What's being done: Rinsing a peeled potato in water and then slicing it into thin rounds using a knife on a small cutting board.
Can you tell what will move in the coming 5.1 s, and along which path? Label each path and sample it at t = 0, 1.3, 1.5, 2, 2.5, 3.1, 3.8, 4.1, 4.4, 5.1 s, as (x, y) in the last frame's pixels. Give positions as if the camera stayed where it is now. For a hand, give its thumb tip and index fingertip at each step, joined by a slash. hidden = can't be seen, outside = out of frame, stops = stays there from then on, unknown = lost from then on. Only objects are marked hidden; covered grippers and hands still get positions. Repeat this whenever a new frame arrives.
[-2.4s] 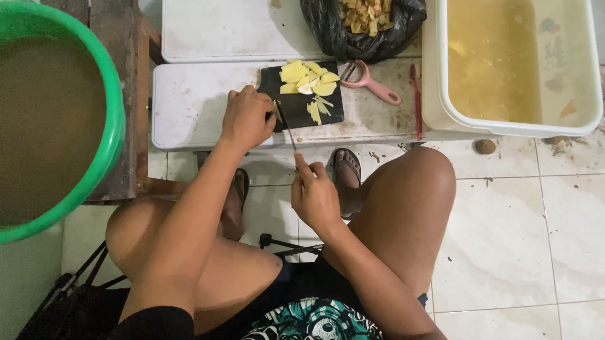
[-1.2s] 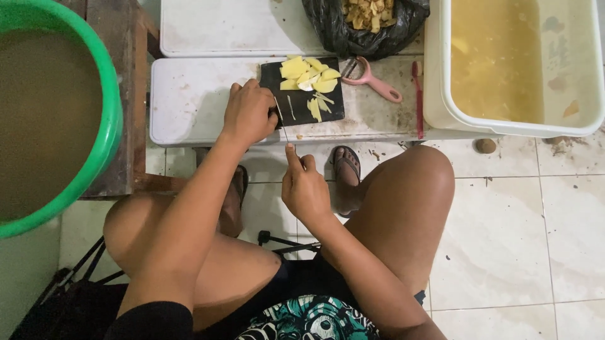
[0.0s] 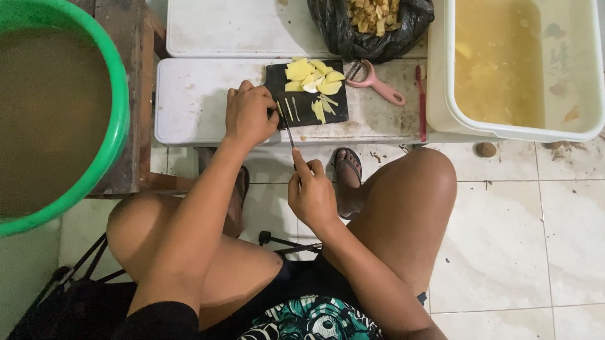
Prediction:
kitchen knife with dark handle: (292, 144) (295, 148) (313, 150) (331, 141) (329, 139) (328, 135) (308, 144) (305, 143) (304, 144) (300, 143)
left hand: (274, 113)/(273, 112) (263, 99)/(263, 95) (272, 98)/(271, 91) (298, 81)/(294, 67) (302, 82)/(298, 81) (286, 63)/(290, 72) (267, 106)/(271, 109) (279, 102)/(282, 96) (275, 107)/(275, 106) (282, 118)/(280, 114)
right hand: (299, 176)/(295, 153) (304, 179)/(299, 157) (319, 179)/(316, 155) (334, 169)/(335, 147) (331, 168)/(332, 147) (332, 165)/(335, 142) (316, 171)/(314, 149) (315, 175)/(312, 153) (313, 175)/(308, 153) (309, 174)/(303, 152)

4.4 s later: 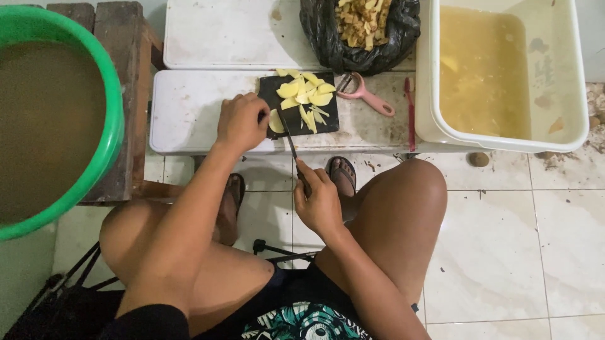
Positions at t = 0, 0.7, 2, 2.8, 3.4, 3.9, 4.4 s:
left hand: (267, 117)/(266, 117) (273, 128)/(272, 124) (271, 128)/(271, 129) stops
right hand: (303, 183)/(298, 162) (298, 183)/(293, 162) (305, 190)/(301, 166) (293, 187)/(289, 165) (297, 187)/(294, 165) (294, 185)/(290, 162) (288, 185)/(285, 160)

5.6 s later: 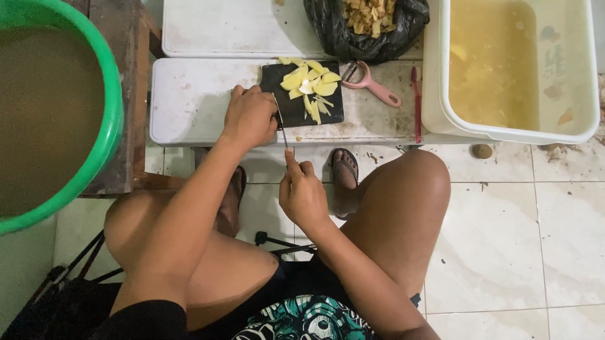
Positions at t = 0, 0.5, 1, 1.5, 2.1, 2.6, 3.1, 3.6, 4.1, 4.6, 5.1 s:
kitchen knife with dark handle: (286, 144) (298, 146) (296, 146) (289, 146) (289, 143) (292, 145) (289, 145) (290, 145) (292, 149) (306, 149) (320, 146)
left hand: (273, 118)/(270, 120) (272, 118)/(272, 120) (273, 120)/(274, 121) (275, 121)/(273, 119) (273, 119)/(272, 119) (276, 119)/(276, 118) (275, 120)/(274, 116) (272, 119)/(272, 116) (265, 114)/(268, 114) (279, 117)/(286, 117) (300, 130)/(298, 122)
right hand: (291, 177)/(288, 152) (303, 179)/(301, 157) (302, 179)/(299, 155) (295, 178)/(291, 154) (295, 177)/(292, 152) (298, 179)/(294, 155) (296, 177)/(292, 154) (298, 178)/(292, 155) (303, 182)/(298, 160) (316, 181)/(309, 159) (329, 179)/(320, 159)

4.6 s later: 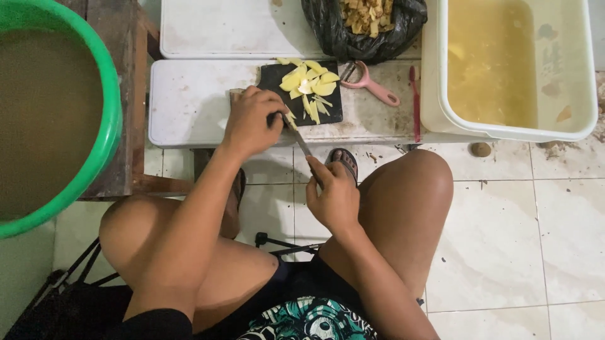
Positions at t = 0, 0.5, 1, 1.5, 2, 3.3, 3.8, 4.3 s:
kitchen knife with dark handle: (305, 149) (319, 146) (313, 147) (307, 145) (309, 143) (298, 144) (296, 144) (297, 149)
thin yellow potato slice: hidden hidden hidden (289, 80) (280, 80) (280, 110) stops
left hand: (278, 117)/(285, 117) (299, 130)/(297, 122) (310, 127)/(301, 116) (284, 90)/(279, 80) (276, 86)/(276, 81) (276, 116)/(276, 115) stops
right hand: (315, 181)/(309, 158) (329, 179)/(319, 158) (319, 178)/(312, 155) (318, 177)/(310, 154) (318, 177)/(313, 154) (305, 174)/(303, 152) (303, 173)/(299, 151) (304, 177)/(302, 157)

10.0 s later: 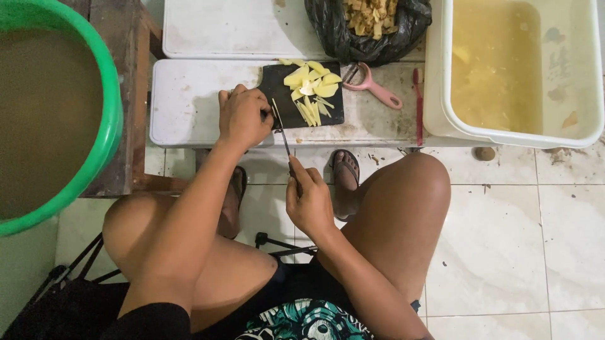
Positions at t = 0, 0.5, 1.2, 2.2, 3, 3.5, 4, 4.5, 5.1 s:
kitchen knife with dark handle: (287, 150) (289, 150) (295, 155) (313, 152) (309, 151) (319, 145) (300, 153) (308, 150) (300, 153)
thin yellow potato slice: (285, 62) (285, 62) (285, 62) (285, 62) (285, 62) (291, 62) (268, 108) (272, 115) (274, 115)
left hand: (269, 116)/(268, 114) (269, 115)/(267, 114) (268, 113)/(269, 116) (300, 137)/(296, 125) (276, 83)/(282, 74) (279, 64)/(284, 73) (269, 98)/(275, 102) (270, 113)/(277, 97) (269, 116)/(269, 118)
right hand: (296, 181)/(292, 161) (297, 179)/(292, 159) (305, 188)/(301, 165) (319, 184)/(313, 162) (316, 179)/(312, 158) (323, 172)/(323, 150) (306, 179)/(304, 157) (316, 174)/(314, 152) (307, 178)/(304, 158)

